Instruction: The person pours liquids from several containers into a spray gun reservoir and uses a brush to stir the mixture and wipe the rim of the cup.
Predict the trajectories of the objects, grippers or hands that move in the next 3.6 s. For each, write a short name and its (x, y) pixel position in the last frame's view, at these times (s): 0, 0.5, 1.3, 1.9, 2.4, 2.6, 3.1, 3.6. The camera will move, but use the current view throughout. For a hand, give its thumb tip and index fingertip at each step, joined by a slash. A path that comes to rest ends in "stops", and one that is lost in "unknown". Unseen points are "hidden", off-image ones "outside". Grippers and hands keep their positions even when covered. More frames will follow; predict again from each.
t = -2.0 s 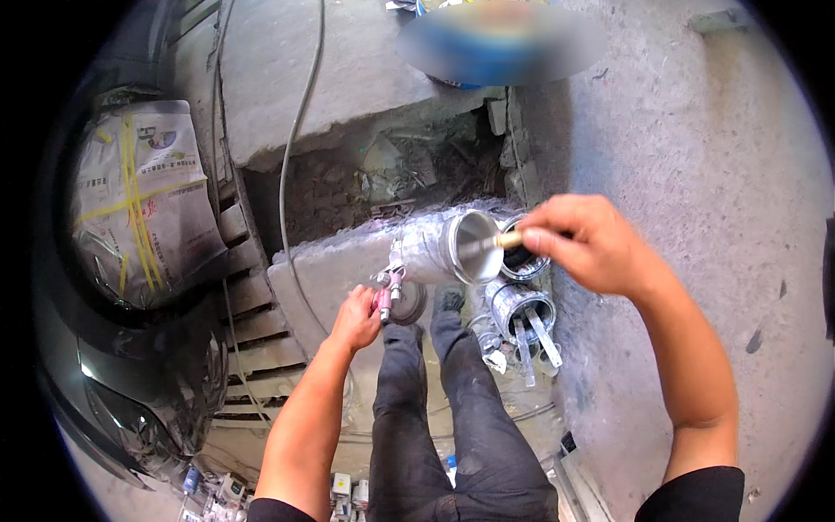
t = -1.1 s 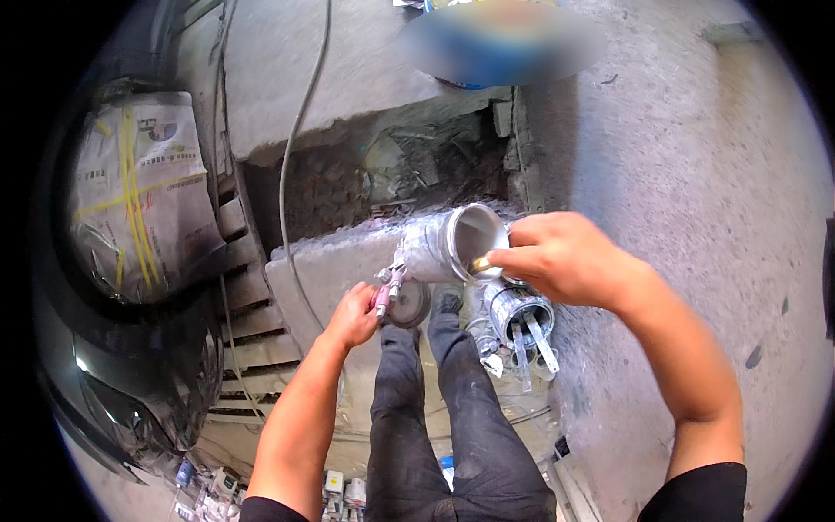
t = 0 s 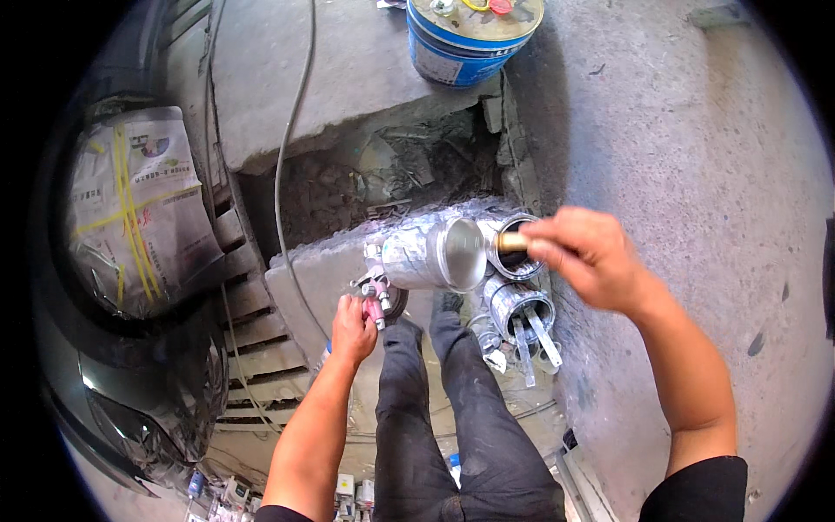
pink spray gun with translucent cup: (404, 258) (397, 262) (393, 251) (399, 253) (406, 264) (418, 259) (397, 243) (400, 222)
wooden-handled paintbrush: (510, 241) (511, 251) (512, 268) (464, 255) (465, 251) (481, 219) (491, 243) (486, 217)
left hand: (368, 314)/(366, 305) (360, 317)/(362, 305) (362, 311)/(362, 301) (368, 313)/(363, 313) (368, 317)/(364, 314) (371, 317)/(366, 312) (365, 310)/(360, 306) (383, 297)/(377, 300)
right hand: (536, 248)/(535, 239) (460, 267)/(471, 258) (540, 257)/(539, 251) (500, 256)/(490, 246) (487, 272)/(471, 268) (524, 232)/(509, 220) (524, 246)/(523, 238) (490, 232)/(509, 221)

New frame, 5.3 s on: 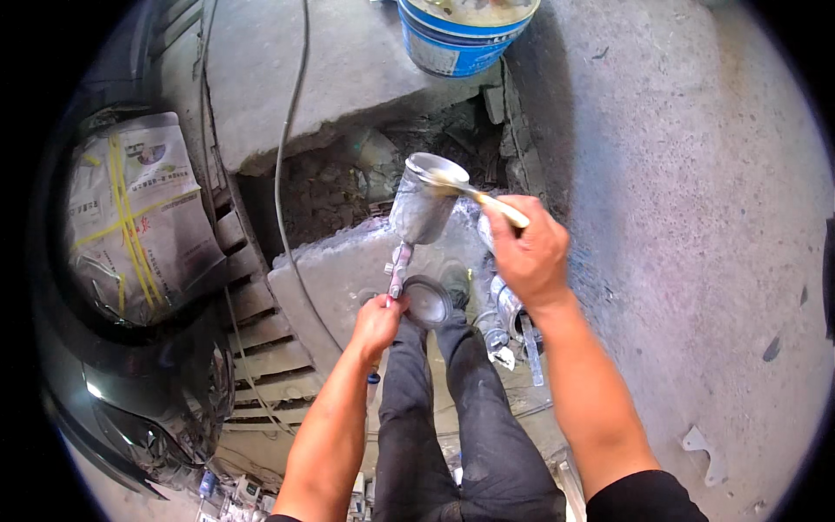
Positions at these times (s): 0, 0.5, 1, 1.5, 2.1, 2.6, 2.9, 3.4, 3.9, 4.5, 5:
pink spray gun with translucent cup: (417, 219) (415, 224) (416, 228) (414, 221) (427, 224) (451, 231) (466, 245) (458, 250) (457, 254) (451, 261) (442, 275)
wooden-handled paintbrush: (480, 198) (525, 190) (526, 187) (508, 192) (519, 192) (526, 226) (462, 170) (462, 194) (468, 193) (478, 190) (494, 225)
round dark-rimmed cup lid: (424, 303) (425, 310) (420, 324) (422, 318) (427, 318) (430, 300) (431, 301) (433, 301) (434, 302) hidden hidden
left hand: (405, 298)/(399, 314) (402, 303)/(393, 319) (392, 307)/(382, 322) (393, 302)/(384, 315) (399, 305)/(391, 319) (407, 308)/(400, 308) (415, 313)/(406, 311) (407, 318)/(397, 315) (402, 317)/(393, 311) (397, 318)/(388, 305) (386, 324)/(380, 306)
right hand: (488, 209)/(499, 206) (537, 199)/(541, 196) (546, 197)/(549, 197) (547, 199)/(549, 198) (558, 191)/(563, 192) (525, 238)/(528, 223) (453, 177)/(477, 157) (450, 210)/(481, 187) (459, 195)/(491, 176) (468, 191)/(502, 177) (477, 188)/(509, 188)

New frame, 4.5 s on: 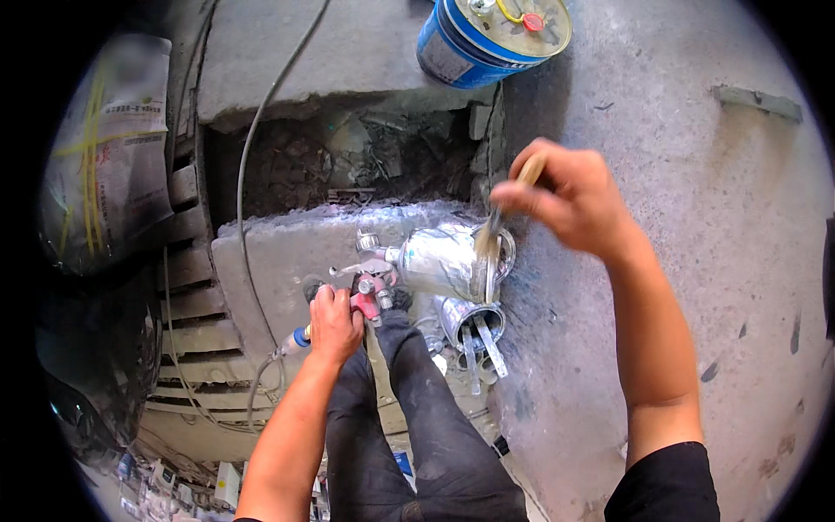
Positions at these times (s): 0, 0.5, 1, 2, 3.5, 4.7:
pink spray gun with translucent cup: (417, 261) (406, 274) (378, 282) (381, 247) (390, 225) (389, 212)
wooden-handled paintbrush: (509, 200) (519, 234) (559, 195) (554, 258) (497, 252) (526, 253)
left hand: (354, 311)/(347, 296) (341, 316)/(338, 296) (330, 315)/(334, 298) (341, 307)/(339, 301) (350, 303)/(341, 297) (361, 296)/(348, 307)
right hand: (502, 198)/(531, 193) (516, 198)/(536, 205) (570, 155)/(564, 170) (582, 239)/(574, 242) (492, 282)/(513, 269) (514, 274)/(530, 266)

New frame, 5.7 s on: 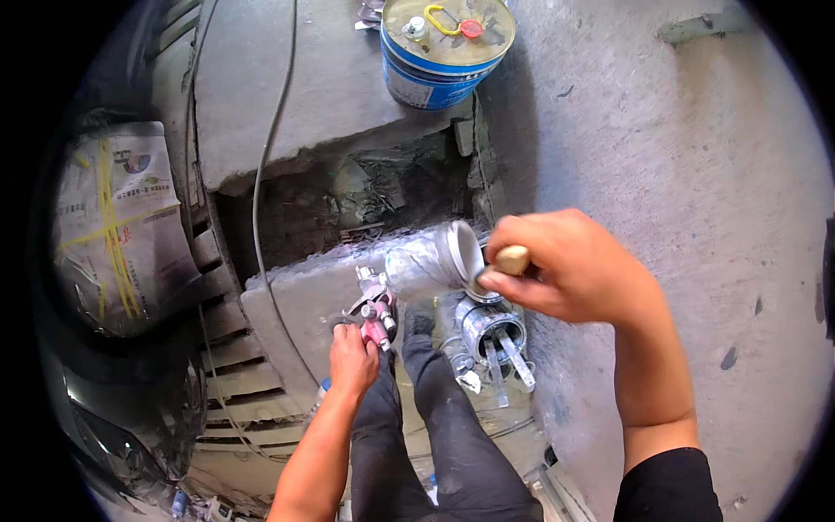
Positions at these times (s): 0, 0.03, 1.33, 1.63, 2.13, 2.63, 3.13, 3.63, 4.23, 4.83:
pink spray gun with translucent cup: (406, 266) (413, 273) (377, 281) (377, 279) (369, 289) (379, 258) (366, 254) (351, 244) (330, 245) (340, 251)
wooden-handled paintbrush: (496, 269) (483, 257) (544, 243) (521, 232) (512, 232) (543, 242) (492, 251) (505, 257) (446, 319) (478, 314)
round dark-rimmed cup lid: hidden hidden (385, 339) (385, 358) (368, 382) (391, 347) (386, 330) (374, 320) (384, 311) (442, 302)
left hand: (370, 340)/(362, 334) (371, 341)/(364, 335) (357, 335)/(351, 339) (360, 339)/(352, 347) (350, 352)/(356, 336) (363, 335)/(360, 338) (362, 329)/(358, 343) (356, 321)/(351, 336) (350, 318)/(349, 334) (358, 307)/(350, 297)
right hand: (492, 274)/(508, 254) (482, 264)/(499, 244) (571, 208)/(562, 218) (562, 217)/(549, 220) (559, 213)/(546, 220) (568, 246)/(558, 249) (508, 264)/(515, 264) (503, 263)/(510, 266) (434, 318)/(432, 306) (461, 318)/(468, 307)

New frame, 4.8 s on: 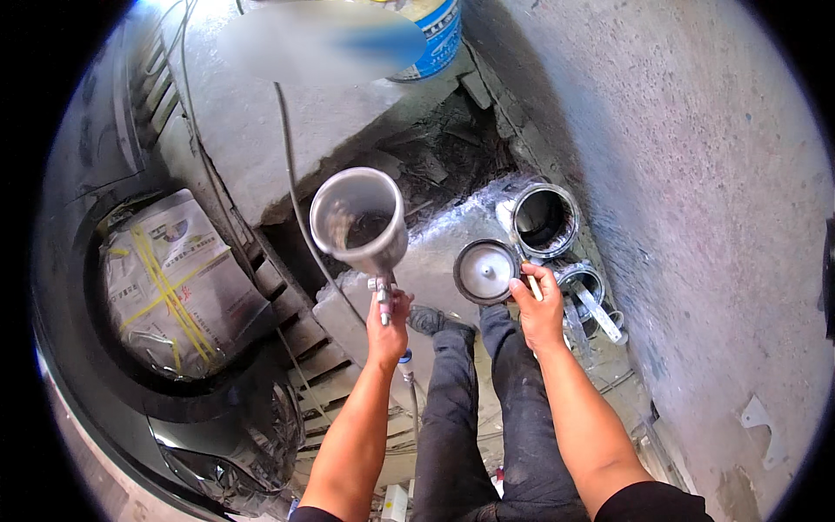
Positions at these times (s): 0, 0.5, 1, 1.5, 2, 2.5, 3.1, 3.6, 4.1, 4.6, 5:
pink spray gun with translucent cup: (370, 248) (375, 204) (354, 274) (363, 306) (368, 309) (359, 303) (335, 245) (335, 234) (345, 227) stops
wooden-handled paintbrush: (530, 275) (534, 281) (514, 238) (458, 208) (448, 212) (445, 215) (447, 245) (461, 267) (435, 256) (441, 303) (458, 288)
round dark-rimmed cup lid: (487, 271) (499, 279) (472, 246) (415, 228) (408, 234) (406, 238) (407, 261) (411, 257) (421, 257) stops
left hand: (403, 298)/(394, 290) (404, 261)/(399, 264) (386, 312)/(372, 306) (382, 362)/(375, 356) (388, 372)/(379, 368) (392, 346)/(386, 352) (387, 290)/(386, 291) (387, 280)/(386, 284) (397, 276)/(395, 279) stops
right hand: (510, 284)/(518, 270) (517, 290)/(525, 278) (499, 254)/(504, 240) (446, 232)/(450, 215) (436, 237)/(441, 220) (434, 239)/(438, 223) (438, 262)/(440, 249) (503, 264)/(479, 260) (438, 268)/(448, 263) (438, 299)/(449, 290) (451, 284)/(465, 281)

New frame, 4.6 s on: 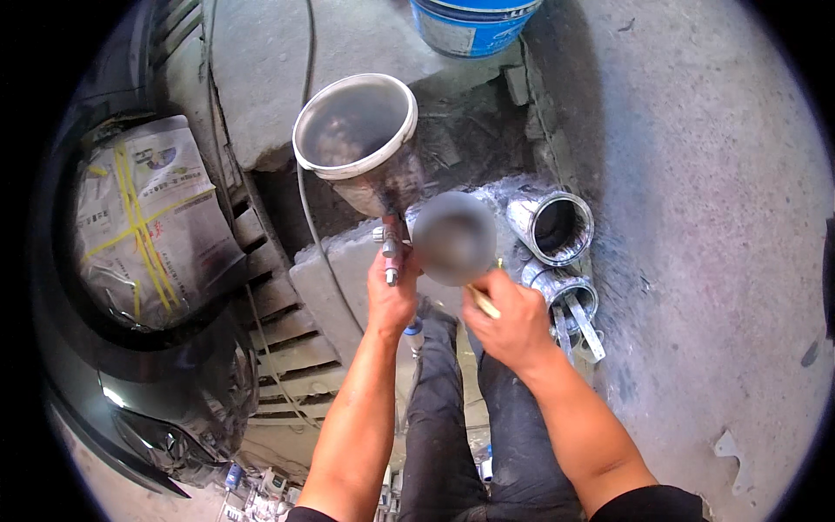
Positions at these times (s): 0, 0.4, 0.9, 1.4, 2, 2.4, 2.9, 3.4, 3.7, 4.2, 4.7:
pink spray gun with translucent cup: (374, 185) (374, 185) (374, 187) (379, 188) (379, 185) (382, 186) (386, 187) (392, 174) stops
wooden-handled paintbrush: (475, 292) (496, 280) (499, 256) (508, 267) (501, 267) (488, 269) (509, 265) (467, 294) (479, 276) (479, 297) (491, 265)
round dark-rimmed cup lid: (453, 240) (452, 243) (452, 248) (452, 253) (452, 253) (452, 255) (451, 258) (454, 262) stops
right hand: (472, 287)/(486, 280) (490, 275)/(505, 275) (491, 256)/(502, 259) (504, 264)/(515, 266) (496, 268)/(509, 269) (490, 267)/(502, 267) (502, 264)/(512, 265) (470, 290)/(478, 284) (481, 289)/(487, 280) (488, 292)/(497, 290) (487, 273)/(500, 271)

